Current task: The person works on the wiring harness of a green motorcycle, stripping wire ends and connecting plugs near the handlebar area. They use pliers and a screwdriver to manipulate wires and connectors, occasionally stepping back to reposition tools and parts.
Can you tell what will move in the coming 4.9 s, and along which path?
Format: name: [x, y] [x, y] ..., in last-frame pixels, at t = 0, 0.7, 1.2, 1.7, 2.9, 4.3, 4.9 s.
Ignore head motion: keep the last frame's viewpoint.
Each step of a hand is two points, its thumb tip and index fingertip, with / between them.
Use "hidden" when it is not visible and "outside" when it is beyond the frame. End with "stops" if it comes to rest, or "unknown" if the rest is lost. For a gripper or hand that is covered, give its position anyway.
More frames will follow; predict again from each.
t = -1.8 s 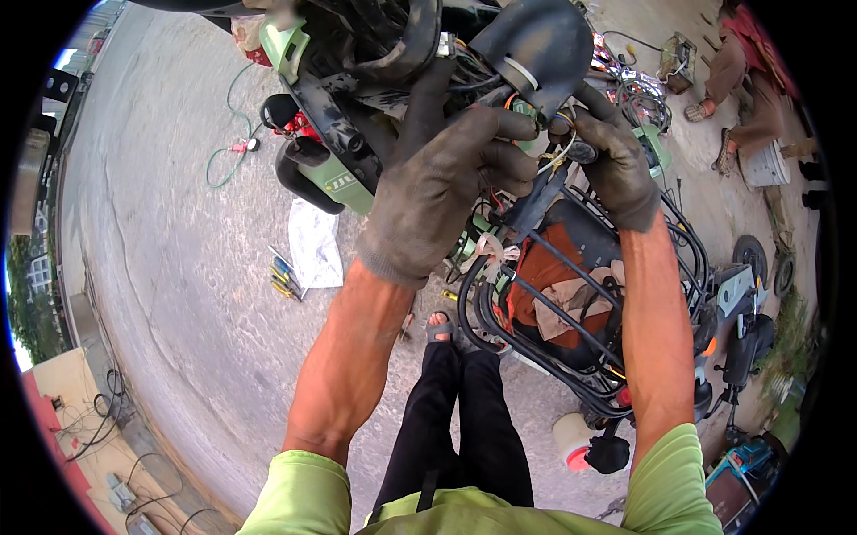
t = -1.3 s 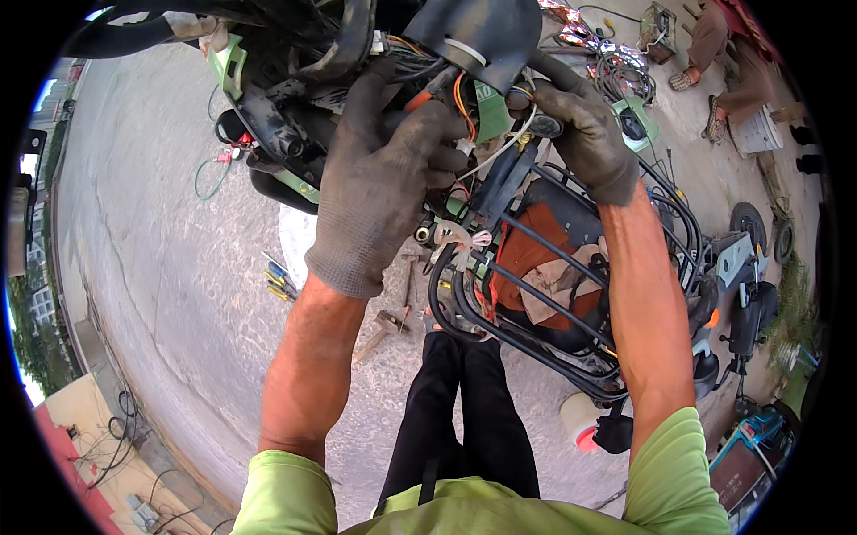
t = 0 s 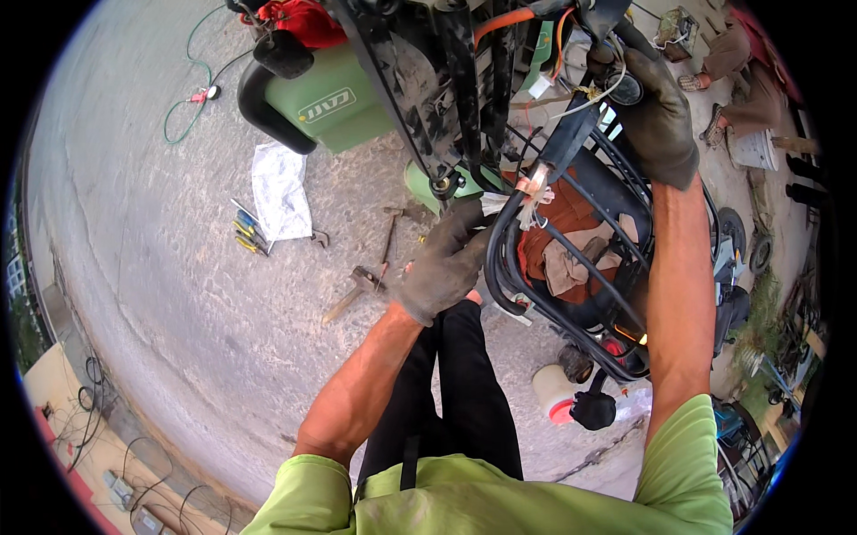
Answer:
left hand: [493, 233]/[498, 213] [464, 211]/[467, 189] [495, 234]/[492, 211] [496, 235]/[508, 225] [614, 291]/[625, 270] [622, 288]/[632, 266] [633, 289]/[646, 262]
right hand: [626, 64]/[596, 30] [643, 61]/[609, 29] [636, 61]/[602, 23] [623, 57]/[586, 25] [699, 115]/[688, 84] [676, 164]/[679, 148] [678, 166]/[680, 153]

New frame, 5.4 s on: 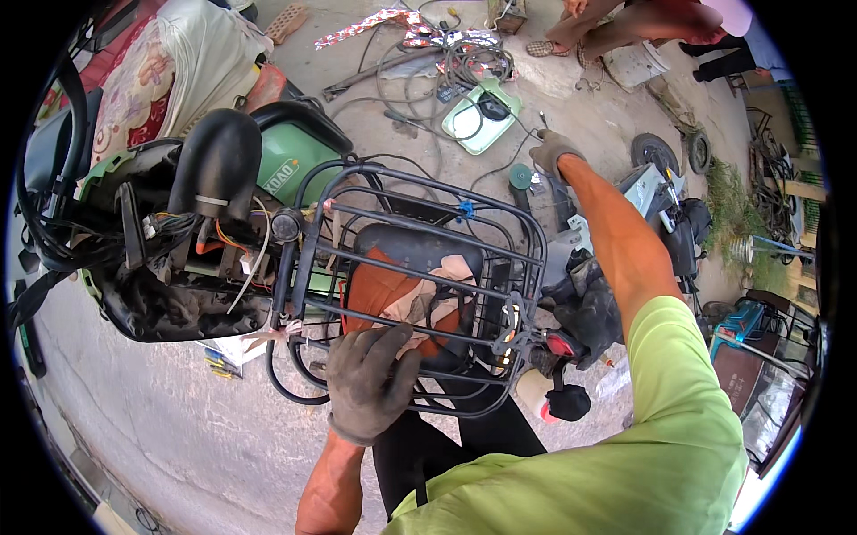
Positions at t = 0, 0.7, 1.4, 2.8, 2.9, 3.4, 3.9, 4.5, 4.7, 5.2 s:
black headlight with green cowl and cable: [481, 115] [481, 115] [481, 115] [481, 115] [481, 115] [633, 139] [633, 147] [559, 261] [519, 287] [492, 245]
left hand: [411, 354]/[407, 331] [407, 353]/[402, 330] [406, 357]/[401, 332] [406, 357]/[399, 336] [408, 356]/[402, 336] [414, 360]/[403, 339] [418, 361]/[404, 337] [374, 367]/[373, 343] [351, 377]/[355, 345] [254, 385]/[293, 337]
right hand: [536, 151]/[542, 138] [537, 162]/[543, 149] [544, 170]/[550, 157] [568, 141]/[569, 122] [585, 128]/[581, 103] [628, 139]/[602, 105] [654, 75]/[640, 66] [576, 290]/[536, 264] [409, 395]/[402, 345] [391, 441]/[374, 400]

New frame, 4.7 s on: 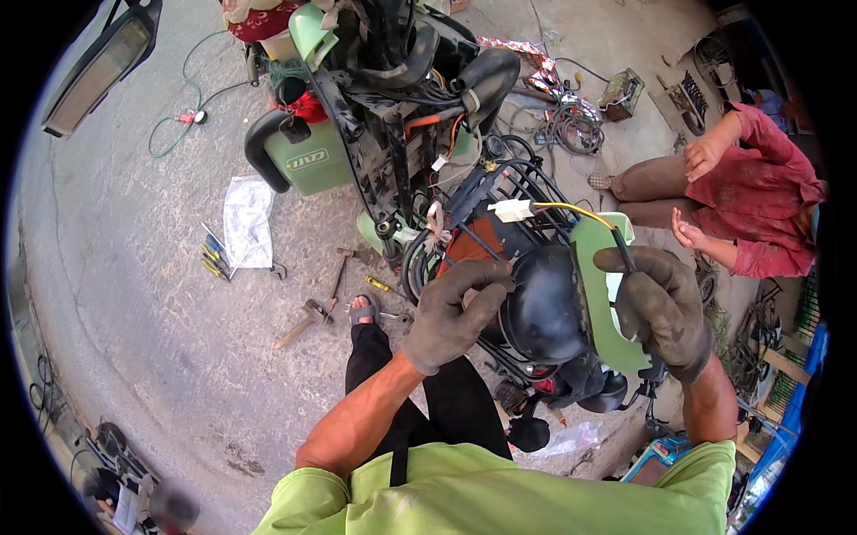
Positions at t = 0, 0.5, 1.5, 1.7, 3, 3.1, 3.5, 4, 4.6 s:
black headlight with green cowl and cable: [573, 301] [564, 264] [542, 245] [548, 249] [563, 259] [561, 261] [565, 260] stops
left hand: [497, 290]/[503, 269] [491, 243]/[512, 230] [451, 287]/[457, 269] [431, 258]/[441, 240] [406, 215]/[399, 204] [402, 216]/[395, 207] [408, 211]/[405, 207] [414, 210]/[415, 204] [452, 267]/[451, 246]
right hand: [636, 274]/[602, 263] [565, 329]/[547, 301] [482, 151]/[465, 150] [477, 132]/[466, 142] [443, 164]/[449, 159] [442, 163]/[448, 160] [449, 166]/[453, 164] [452, 164]/[459, 167] [479, 160]/[452, 163]

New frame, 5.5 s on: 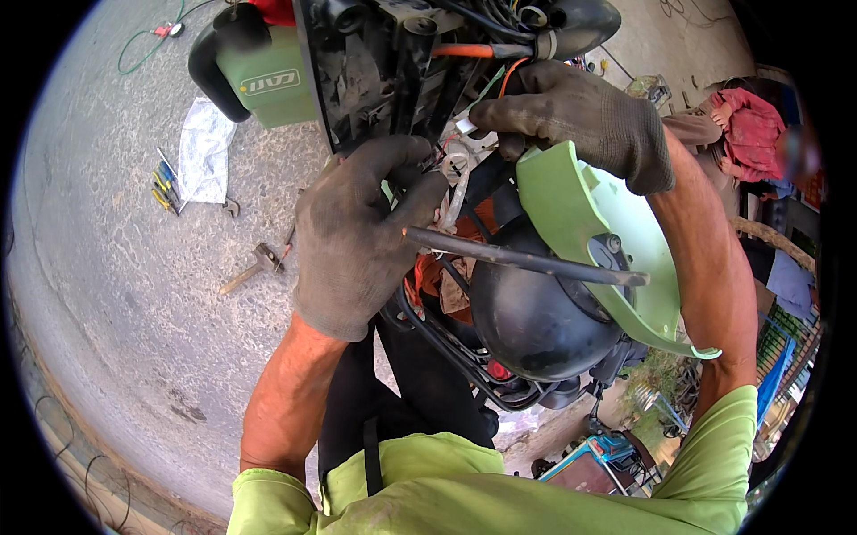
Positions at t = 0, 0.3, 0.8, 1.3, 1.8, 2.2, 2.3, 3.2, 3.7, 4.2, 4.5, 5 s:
black headlight with green cowl and cable: [576, 278] [573, 280] [576, 278] [578, 281] [576, 279] [577, 279] [576, 279] [576, 275] [573, 275] [572, 275] [573, 281] [598, 300]
white harness connector with orange wires: [466, 126] [465, 124] [461, 125] [466, 127] [463, 127] [465, 132] [464, 135] [471, 134] [469, 132] [474, 141] [475, 145] [556, 115]
left hand: [431, 204]/[433, 178] [422, 182]/[421, 165] [373, 249]/[381, 194] [410, 196]/[397, 175] [408, 176]/[398, 155] [412, 189]/[407, 169] [412, 189]/[409, 168] [420, 189]/[413, 168] [421, 185]/[415, 163] [424, 188]/[413, 170] [401, 215]/[386, 193] [410, 329]/[392, 322]
right hand: [511, 121]/[466, 114] [510, 118]/[468, 113] [509, 120]/[466, 115] [510, 121]/[470, 117] [509, 128]/[465, 118] [508, 142]/[466, 126] [511, 143]/[469, 127] [485, 138]/[482, 133] [496, 139]/[476, 132] [480, 135]/[487, 132] [483, 137]/[495, 131] [570, 104]/[543, 108]

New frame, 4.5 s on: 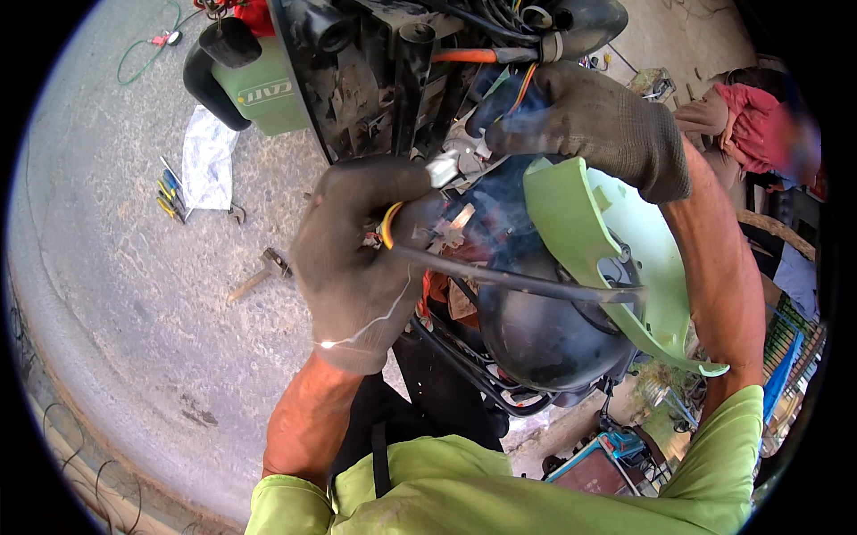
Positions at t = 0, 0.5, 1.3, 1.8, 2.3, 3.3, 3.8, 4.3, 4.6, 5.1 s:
black headlight with green cowl and cable: [584, 288] [609, 308] [588, 303] [588, 303] [588, 303] [588, 303] [601, 293] [587, 300] stops
white harness connector with orange wires: [485, 150] [562, 117] [569, 106] [569, 113] [553, 115] [577, 110] [577, 114] [552, 109] [604, 106] hidden
left hand: [411, 224]/[395, 203] [422, 339]/[404, 335] [413, 334]/[413, 277] [558, 153]/[553, 123] [531, 136]/[529, 131] [457, 196]/[447, 154] [555, 361]/[583, 340] [509, 396]/[518, 347] [454, 375]/[437, 331] [314, 261]/[306, 258]
right hand: [492, 142]/[504, 134] [580, 107]/[552, 110] [591, 87]/[543, 85] [587, 106]/[554, 119] [576, 113]/[538, 113] [595, 106]/[565, 120] [597, 110]/[565, 122] [587, 107]/[554, 113] [623, 118]/[595, 112] [618, 152]/[606, 146]

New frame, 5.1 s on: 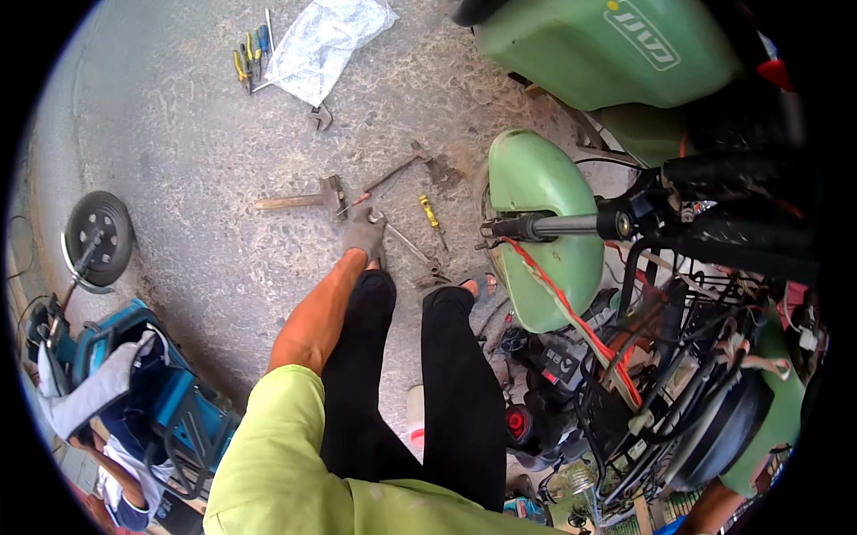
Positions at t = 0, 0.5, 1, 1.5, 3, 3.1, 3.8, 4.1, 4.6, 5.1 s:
orange-handled screwdriver: [356, 202] [377, 210] [581, 268] hidden hidden hidden hidden hidden hidden hidden
white harness connector with orange wires: hidden hidden hidden [798, 317] [804, 333] [803, 333] [799, 331] [795, 332] [797, 328] [806, 336]
left hand: [386, 218]/[374, 208] [386, 211]/[369, 209] [532, 246]/[526, 243] unknown
right hand: [768, 326]/[761, 313] [760, 317]/[753, 305] [791, 316]/[788, 294] [803, 334]/[795, 303] [810, 339]/[799, 326] [810, 340]/[799, 326] [809, 337]/[794, 315] [809, 334]/[792, 310] [808, 335]/[793, 313] [812, 339]/[800, 337]

